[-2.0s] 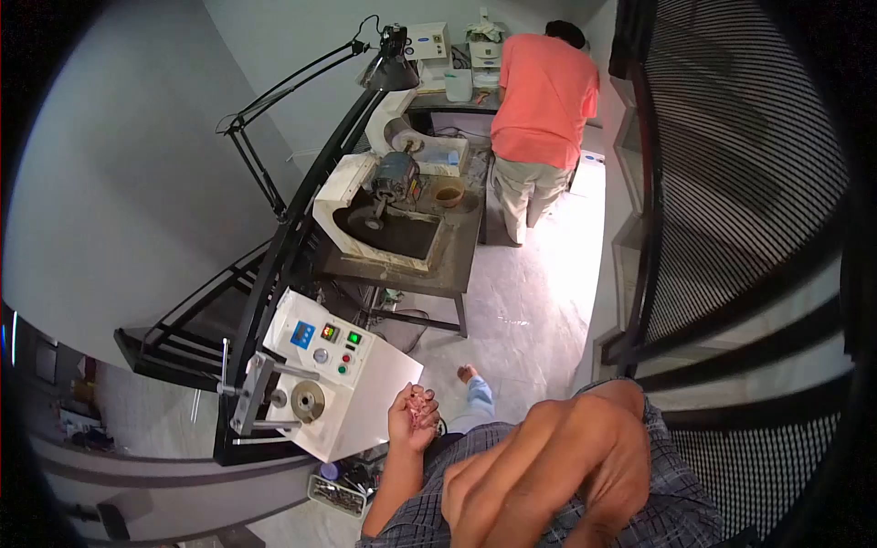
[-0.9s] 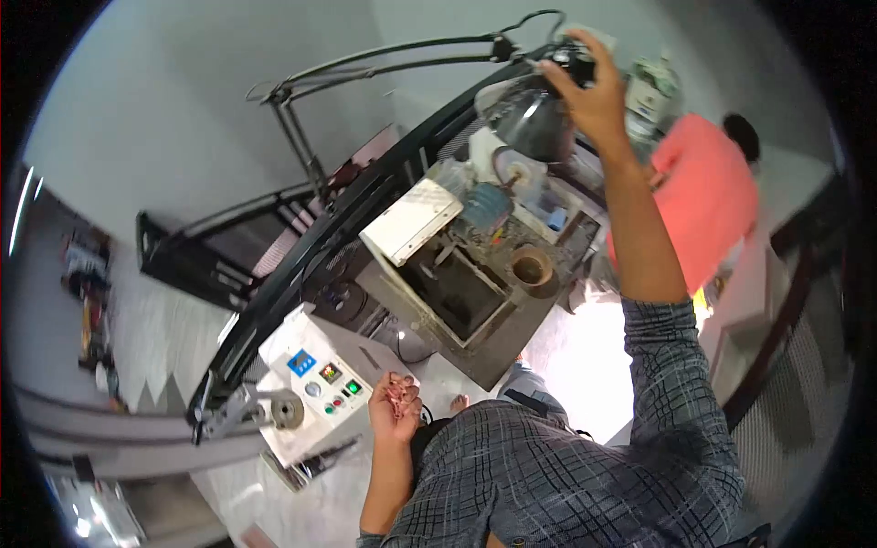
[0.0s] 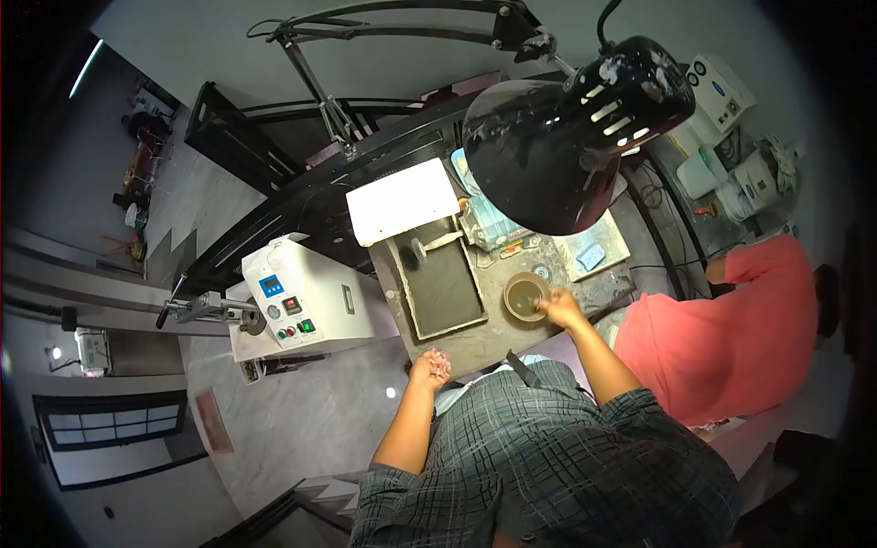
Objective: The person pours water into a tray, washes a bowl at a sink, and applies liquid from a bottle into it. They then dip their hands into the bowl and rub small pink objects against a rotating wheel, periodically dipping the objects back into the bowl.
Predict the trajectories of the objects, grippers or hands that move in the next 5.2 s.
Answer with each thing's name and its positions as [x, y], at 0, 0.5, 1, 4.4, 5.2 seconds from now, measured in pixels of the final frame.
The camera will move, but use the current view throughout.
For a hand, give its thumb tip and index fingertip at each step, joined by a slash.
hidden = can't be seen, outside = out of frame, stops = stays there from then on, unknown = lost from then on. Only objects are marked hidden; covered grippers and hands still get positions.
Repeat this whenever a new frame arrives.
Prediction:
translucent brown bowl: [526, 297] [527, 293] [480, 279] [149, 338] [116, 276]
bunch of small pink pieces: [437, 364] [456, 345] [460, 343] hidden hidden
left hand: [430, 343]/[437, 349] [447, 332]/[455, 337] [434, 336]/[430, 342] [162, 405]/[167, 405] [106, 281]/[111, 276]
right hand: [538, 295]/[548, 291] [538, 302]/[529, 302] [471, 272]/[507, 251] [138, 331]/[144, 335] [108, 266]/[113, 269]

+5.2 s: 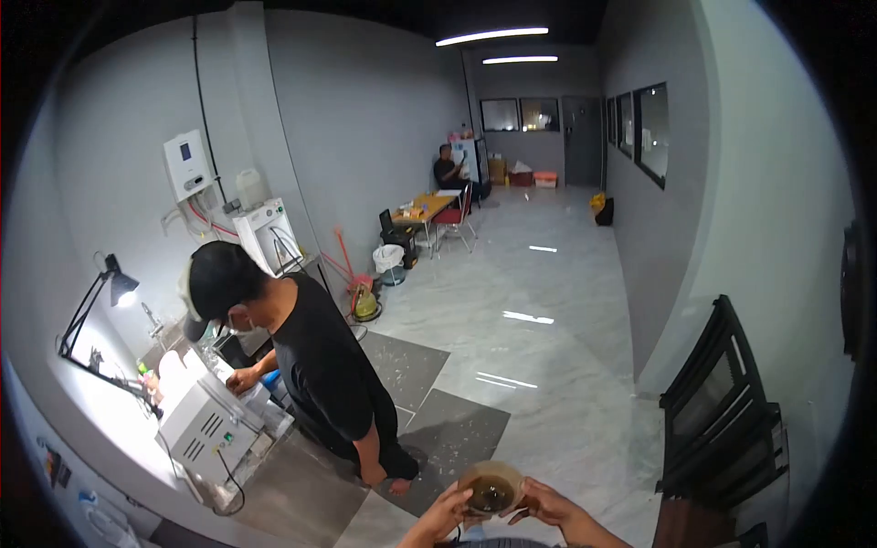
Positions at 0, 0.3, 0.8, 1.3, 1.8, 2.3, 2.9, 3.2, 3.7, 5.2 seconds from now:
translucent brown bowl: [491, 489] [467, 364] [413, 283] [345, 275] [292, 285] [246, 314] [192, 341] [174, 344] [168, 354] [191, 378]
left hand: [467, 487]/[477, 476] [450, 365]/[459, 362] [405, 288]/[402, 290] [342, 277]/[339, 282] [293, 284]/[290, 293] [248, 312]/[245, 322] [193, 339]/[189, 351] [175, 342]/[171, 351] [167, 355]/[166, 360] [182, 385]/[185, 384]
right hand: [525, 477]/[509, 481] [528, 371]/[515, 379] [485, 277]/[484, 282] [411, 264]/[412, 269] [328, 263]/[329, 265] [256, 303]/[256, 307] [190, 329]/[188, 328] [156, 334]/[153, 325] [160, 332]/[155, 329] [193, 373]/[192, 379]

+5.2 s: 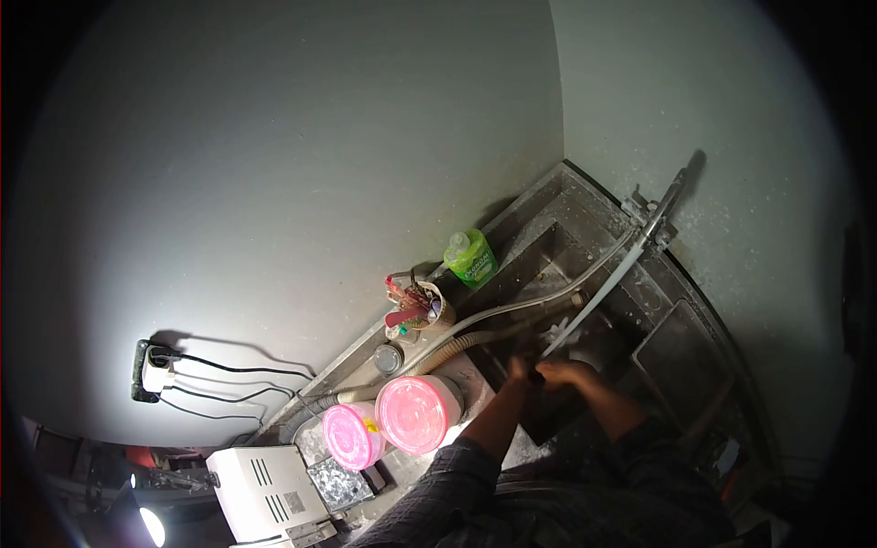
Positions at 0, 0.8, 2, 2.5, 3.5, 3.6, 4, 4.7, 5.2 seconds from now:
translucent brown bowl: [545, 373] [534, 378] [544, 370] [534, 365] outside outside outside [394, 528] [399, 506]
green soap bottle: [470, 258] [470, 258] [470, 258] [470, 258] [470, 258] [470, 258] [470, 258] [470, 258] [492, 300]
left hand: [528, 348]/[540, 347] [512, 354]/[518, 355] [524, 350]/[542, 346] [512, 360]/[529, 352] outside outside outside [368, 535]/[385, 517] [372, 513]/[389, 495]
right hand: [549, 387]/[544, 375] [530, 359]/[531, 353] [640, 282]/[652, 260] [652, 245]/[655, 251] outside outside outside [497, 249]/[484, 290] [491, 280]/[471, 277]

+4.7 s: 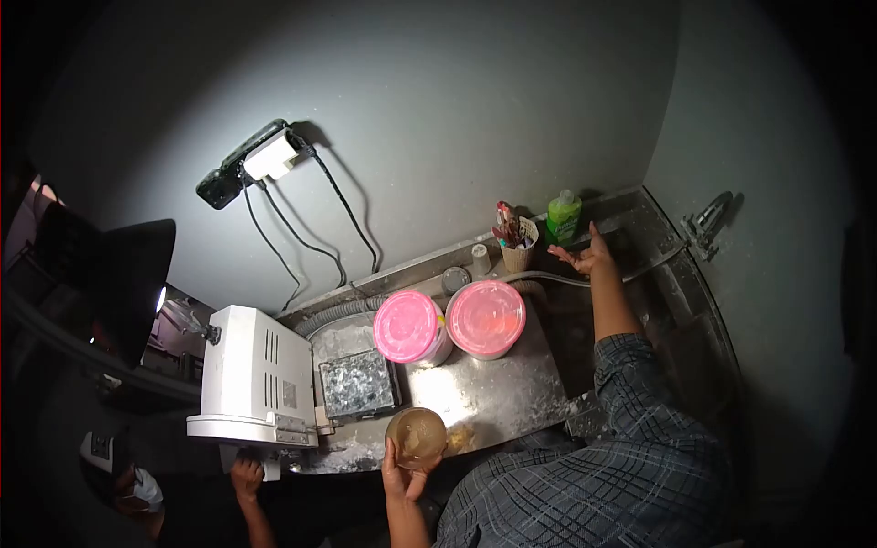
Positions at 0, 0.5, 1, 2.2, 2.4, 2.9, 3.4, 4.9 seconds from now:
translucent brown bowl: [417, 437] [435, 411] [462, 397] [471, 397] [472, 399] [475, 398] [476, 398] [416, 446]
green soap bottle: [563, 218] [574, 252] [510, 339] [490, 343] [492, 344] [499, 338] [502, 342] [565, 206]
left hand: [385, 438]/[410, 422] [404, 410]/[424, 399] [435, 388]/[451, 376] [440, 384]/[462, 374] [442, 384]/[463, 374] [445, 382]/[466, 374] [447, 380]/[469, 374] [384, 455]/[401, 435]
right hand: [591, 214]/[565, 248] [582, 233]/[562, 231] [511, 377]/[492, 332] [478, 378]/[470, 344] [478, 385]/[473, 340] [484, 381]/[483, 330] [489, 387]/[486, 330] [562, 206]/[554, 222]

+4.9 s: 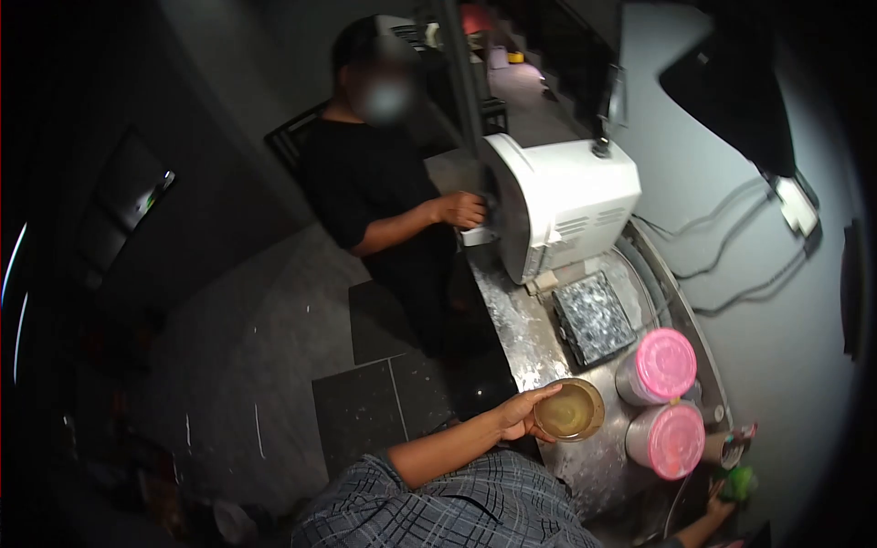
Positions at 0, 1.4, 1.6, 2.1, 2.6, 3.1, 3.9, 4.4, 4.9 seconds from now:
translucent brown bowl: [569, 410] [288, 356] [272, 336] [250, 238] [296, 177] [369, 118] [482, 63] [505, 48] [510, 36]
left hand: [558, 380]/[573, 388] [267, 349]/[288, 349] [254, 331]/[273, 331] [237, 233]/[252, 236] [291, 168]/[303, 174] [365, 110]/[374, 118] [477, 56]/[485, 63] [497, 44]/[505, 48] [502, 33]/[508, 37]
right hand: [740, 481]/[726, 476] [264, 348]/[261, 333] [333, 326]/[336, 324] [349, 259]/[352, 260] [386, 231]/[388, 233] [398, 197]/[399, 201] [499, 145]/[497, 147] [583, 109]/[584, 111] [562, 91]/[562, 92]

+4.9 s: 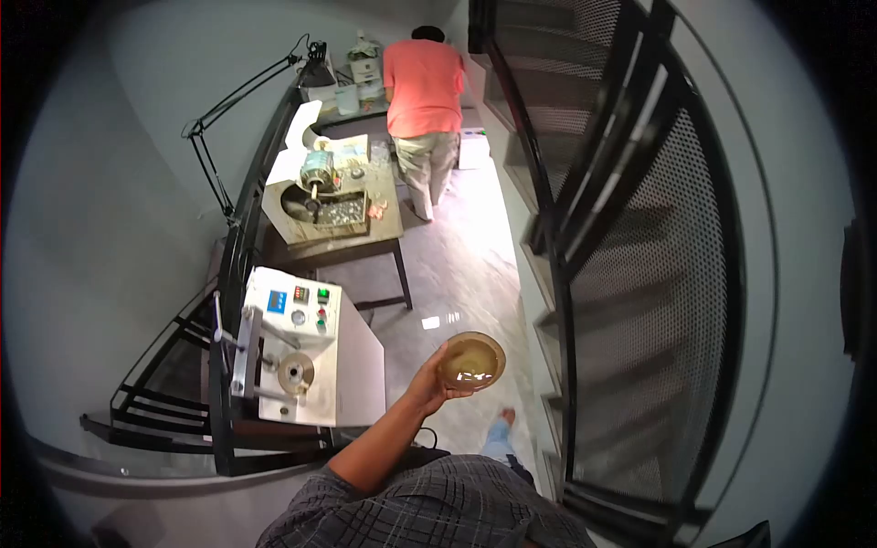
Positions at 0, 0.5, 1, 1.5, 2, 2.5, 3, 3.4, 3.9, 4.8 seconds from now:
translucent brown bowl: [470, 363] [448, 226] [395, 182] [364, 177] [362, 182] [358, 177] stops
left hand: [444, 341]/[466, 346] [422, 217]/[440, 224] [376, 177]/[384, 187] [339, 232]/[346, 237] [343, 221]/[348, 226] [351, 234]/[357, 238] [363, 240]/[368, 245] [359, 234]/[364, 237] [370, 235]/[374, 241] [428, 294]/[435, 299]
right hand: [538, 497]/[536, 499] [481, 207]/[479, 203] [406, 175]/[404, 180] [370, 169]/[369, 173] [364, 174]/[364, 177] [361, 181]/[356, 181] [352, 186]/[355, 187] [353, 173]/[352, 176] [335, 178]/[329, 173] [324, 193]/[307, 192]

